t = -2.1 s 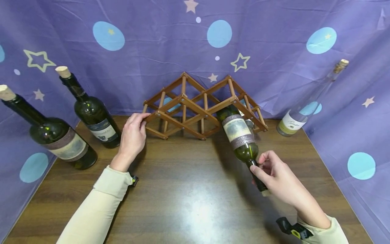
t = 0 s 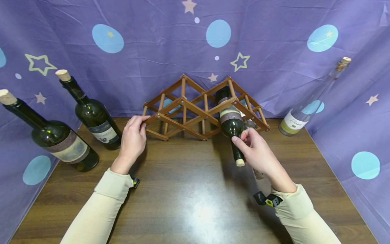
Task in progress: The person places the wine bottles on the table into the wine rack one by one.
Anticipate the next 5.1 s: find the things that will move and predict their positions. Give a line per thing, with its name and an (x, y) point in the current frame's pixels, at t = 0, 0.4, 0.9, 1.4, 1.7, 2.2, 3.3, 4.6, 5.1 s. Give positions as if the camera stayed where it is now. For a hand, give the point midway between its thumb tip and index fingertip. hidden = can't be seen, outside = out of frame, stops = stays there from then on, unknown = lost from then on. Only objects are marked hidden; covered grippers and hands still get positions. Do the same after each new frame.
left hand: (143, 119) (142, 119) (143, 119) (143, 119) (143, 120) (143, 120) (147, 119) (167, 150) (169, 163)
right hand: (233, 140) (233, 138) (232, 137) (232, 136) (232, 135) (241, 131) (277, 116) (302, 112) (304, 106)

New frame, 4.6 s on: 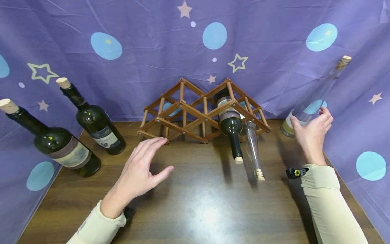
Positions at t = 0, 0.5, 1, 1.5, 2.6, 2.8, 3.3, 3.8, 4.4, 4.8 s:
clear wine bottle with white and yellow label: (311, 104) (311, 104) (311, 104) (310, 105) (322, 93) (321, 95) (315, 94) (298, 91) (274, 109) (261, 116)
left hand: (166, 153) (168, 166) (167, 168) (166, 167) (165, 155) (166, 151) (167, 146) (168, 143) (168, 141) (171, 139)
right hand: (303, 112) (305, 106) (304, 106) (302, 107) (311, 96) (311, 96) (303, 95) (282, 99) (269, 113) (260, 120)

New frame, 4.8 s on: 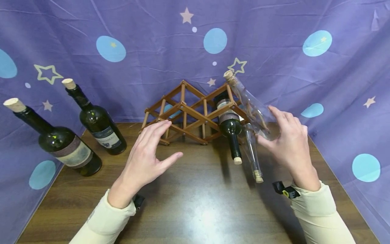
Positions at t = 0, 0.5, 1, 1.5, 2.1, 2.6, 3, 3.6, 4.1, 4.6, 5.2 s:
clear wine bottle with white and yellow label: (258, 117) (250, 127) (238, 132) (226, 139) (222, 142) (218, 138) (210, 133) (198, 135) (189, 143) (183, 152) (184, 160)
left hand: (172, 138) (176, 138) (187, 138) (195, 143) (197, 147) (192, 145) (185, 142) (172, 148) (163, 157) (159, 166) (163, 172)
right hand: (258, 122) (248, 128) (236, 132) (222, 136) (219, 138) (225, 135) (246, 122) (256, 116) (254, 121) stops

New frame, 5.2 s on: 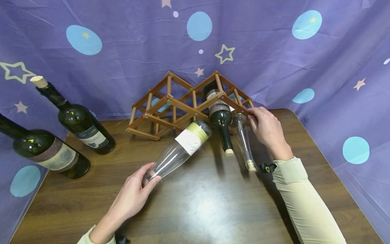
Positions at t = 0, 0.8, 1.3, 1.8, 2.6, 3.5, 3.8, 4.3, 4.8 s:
clear wine bottle with white and yellow label: (174, 155) (179, 154) (183, 155) (188, 155) (194, 149) (196, 138) (196, 135) (196, 131) (196, 129)
left hand: (154, 170) (161, 173) (168, 176) (176, 175) (188, 169) (193, 158) (192, 154) (193, 148) (195, 146)

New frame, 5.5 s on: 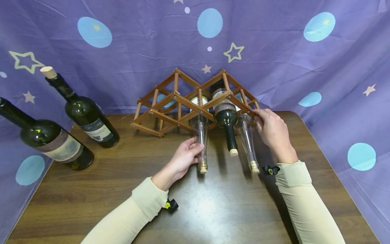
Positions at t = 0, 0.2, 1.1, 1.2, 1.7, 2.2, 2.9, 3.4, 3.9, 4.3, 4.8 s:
left hand: (199, 142) (199, 143) (189, 138) (187, 138) (178, 134) (164, 135) (130, 140) (99, 141) (57, 142) (42, 142) (48, 141)
right hand: (250, 114) (250, 114) (250, 114) (250, 114) (251, 114) (252, 114) (254, 118) (255, 122) stops

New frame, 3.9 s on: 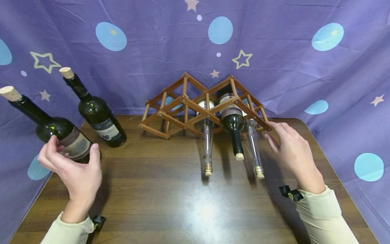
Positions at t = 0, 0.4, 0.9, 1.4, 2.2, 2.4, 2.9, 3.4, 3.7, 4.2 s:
dark green wine bottle with mauve and cream label: (61, 136) (61, 136) (61, 135) (62, 136) (75, 135) (82, 133) (106, 125) (119, 124) (131, 123) (150, 122)
left hand: (70, 139) (56, 138) (61, 137) (62, 138) (79, 137) (85, 136) (107, 130) (124, 128) (137, 127) (157, 125)
right hand: (262, 128) (261, 129) (260, 128) (258, 128) (258, 127) (257, 126) (257, 126) (252, 127) (243, 128) (220, 132)

